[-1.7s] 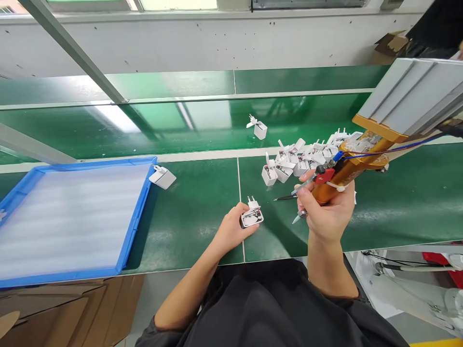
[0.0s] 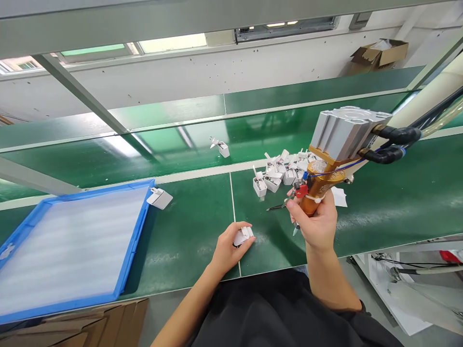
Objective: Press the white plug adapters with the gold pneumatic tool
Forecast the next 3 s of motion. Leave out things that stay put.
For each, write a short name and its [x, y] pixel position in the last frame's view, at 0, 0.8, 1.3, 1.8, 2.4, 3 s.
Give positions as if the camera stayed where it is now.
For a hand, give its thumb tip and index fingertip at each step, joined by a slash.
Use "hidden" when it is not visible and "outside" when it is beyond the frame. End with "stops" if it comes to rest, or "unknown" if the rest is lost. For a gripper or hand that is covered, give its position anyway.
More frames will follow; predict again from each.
gold pneumatic tool: [326, 172] [331, 178] [332, 183] [336, 182] [341, 179] [312, 170]
white plug adapter: [243, 235] [194, 203] [177, 202] [161, 201] stops
white plug adapter: [223, 148] [223, 148] [223, 148] [190, 150] [245, 240] [259, 239]
left hand: [251, 238]/[251, 229] [200, 206]/[194, 198] [175, 189]/[151, 173] [201, 156]/[182, 142] [248, 255]/[250, 218] [264, 248]/[262, 232]
right hand: [286, 202]/[303, 197] [293, 206]/[309, 197] [293, 206]/[307, 198] [299, 204]/[308, 197] [302, 208]/[314, 198] [259, 215]/[278, 200]

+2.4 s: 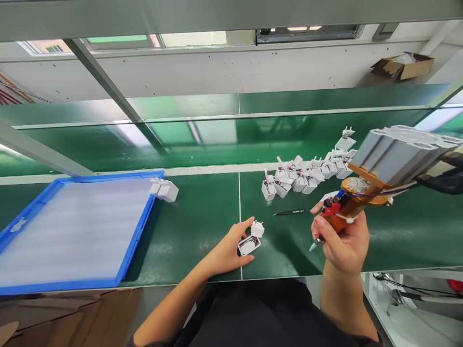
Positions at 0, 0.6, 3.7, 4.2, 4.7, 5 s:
gold pneumatic tool: [363, 193] [335, 181] [294, 159] [340, 171] [332, 162] [362, 170]
white plug adapter: [250, 243] [264, 243] [292, 244] [251, 233] [223, 228] [230, 221]
left hand: [250, 258]/[255, 221] [267, 253]/[266, 236] [258, 238]/[249, 226] [253, 242]/[249, 228] [234, 232]/[232, 220] [236, 222]/[237, 219]
right hand: [316, 218]/[330, 209] [273, 220]/[295, 207] [276, 195]/[289, 177] [295, 200]/[309, 192] [294, 188]/[304, 182] [311, 192]/[328, 182]

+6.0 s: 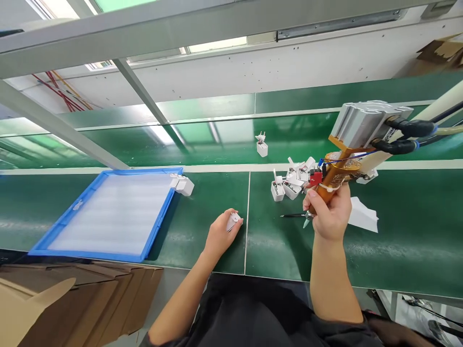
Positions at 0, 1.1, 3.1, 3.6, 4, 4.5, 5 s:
gold pneumatic tool: [344, 162] hidden [311, 155] [344, 165] [326, 168] [314, 167] [315, 168]
white plug adapter: [186, 187] [182, 185] hidden [165, 149] stops
white plug adapter: [178, 183] [172, 182] hidden [159, 147] stops
white plug adapter: [234, 222] [180, 185] hidden [170, 150] stops
white plug adapter: [262, 147] [262, 147] hidden [253, 229] [263, 226] [261, 231] [263, 232]
left hand: [240, 221]/[237, 215] [198, 189]/[178, 176] unknown

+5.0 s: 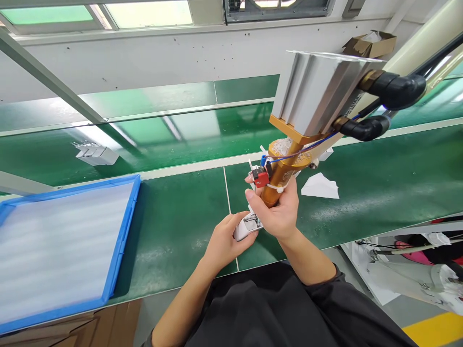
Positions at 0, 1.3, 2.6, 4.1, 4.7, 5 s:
gold pneumatic tool: [289, 152] [313, 144] [317, 151] [329, 158] [312, 158] [300, 159]
white plug adapter: [247, 226] [244, 228] [237, 220] [169, 190] stops
white plug adapter: [253, 180] [253, 180] [253, 180] [251, 190] [243, 231] [250, 232]
left hand: [253, 232]/[252, 219] [248, 228]/[245, 222] [245, 220]/[242, 212] [255, 203]/[255, 173] [249, 236]/[243, 221] [255, 237]/[250, 223]
right hand: [246, 194]/[261, 181] [263, 186]/[280, 175] [274, 185]/[290, 175] [293, 186]/[303, 176] [264, 204]/[279, 183] [242, 208]/[268, 193]

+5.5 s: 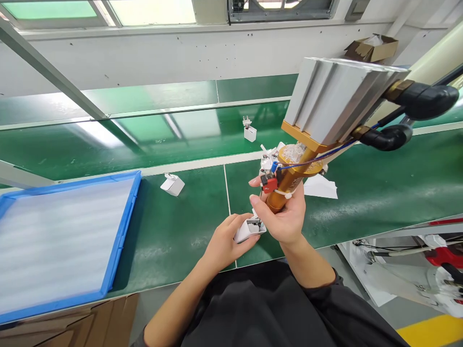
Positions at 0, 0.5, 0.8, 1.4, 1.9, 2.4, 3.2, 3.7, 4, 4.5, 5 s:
gold pneumatic tool: [302, 157] [301, 157] [300, 153] [309, 150] [317, 156] [317, 155] [316, 155] [313, 163] [315, 161] [321, 169] [322, 167]
white plug adapter: [173, 185] [173, 185] [173, 185] [173, 185] [173, 185] [173, 185] [173, 185] [149, 179] [139, 177] [144, 178] [144, 178]
white plug adapter: [250, 228] [251, 228] [258, 232] [248, 224] [224, 221] [222, 215] [229, 222] [182, 186] [154, 179] stops
white plug adapter: [250, 132] [250, 132] [250, 132] [250, 132] [250, 132] [250, 132] [250, 132] [250, 132] [250, 132] [154, 125] [232, 202]
left hand: [256, 235]/[255, 219] [258, 233]/[256, 221] [269, 233]/[262, 221] [257, 228]/[248, 223] [234, 228]/[228, 219] [227, 216]/[229, 202] [234, 227]/[229, 214] [191, 188]/[183, 184] [164, 183]/[154, 175] [181, 143]/[153, 133] [234, 215]/[233, 187]
right hand: [253, 199]/[266, 186] [243, 201]/[268, 190] [242, 198]/[263, 187] [263, 196]/[272, 179] [265, 189]/[283, 177] [266, 191]/[284, 178] [270, 190]/[287, 177] [274, 192]/[290, 182] [276, 191]/[290, 184] [283, 191]/[293, 182] [284, 191]/[295, 180]

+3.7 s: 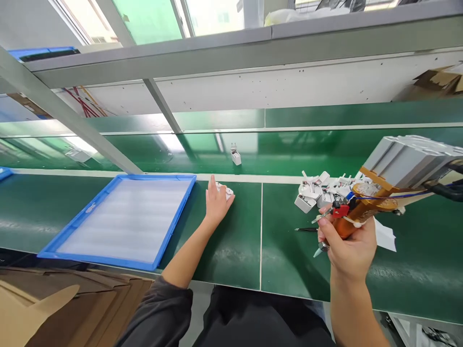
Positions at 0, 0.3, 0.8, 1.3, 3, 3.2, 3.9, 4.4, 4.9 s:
gold pneumatic tool: [369, 198] [372, 196] [378, 206] [381, 204] [308, 179] [360, 185] [349, 187] [349, 184] [349, 180]
white plug adapter: [227, 192] [207, 182] stops
white plug adapter: [236, 157] [236, 157] [224, 145] [271, 211] [297, 247] [285, 248] [289, 251] [294, 253] [298, 255]
left hand: [232, 195]/[226, 190] [212, 186]/[206, 178] [230, 156]/[212, 145] [267, 231]/[270, 203] [285, 253]/[282, 244] [286, 255]/[286, 247] [287, 259]/[286, 252] unknown
right hand: [318, 218]/[337, 212] [320, 217]/[336, 214] [327, 220]/[340, 213] [329, 220]/[344, 211] [275, 216]/[291, 205] [292, 221]/[320, 211] [298, 219]/[316, 210] unknown

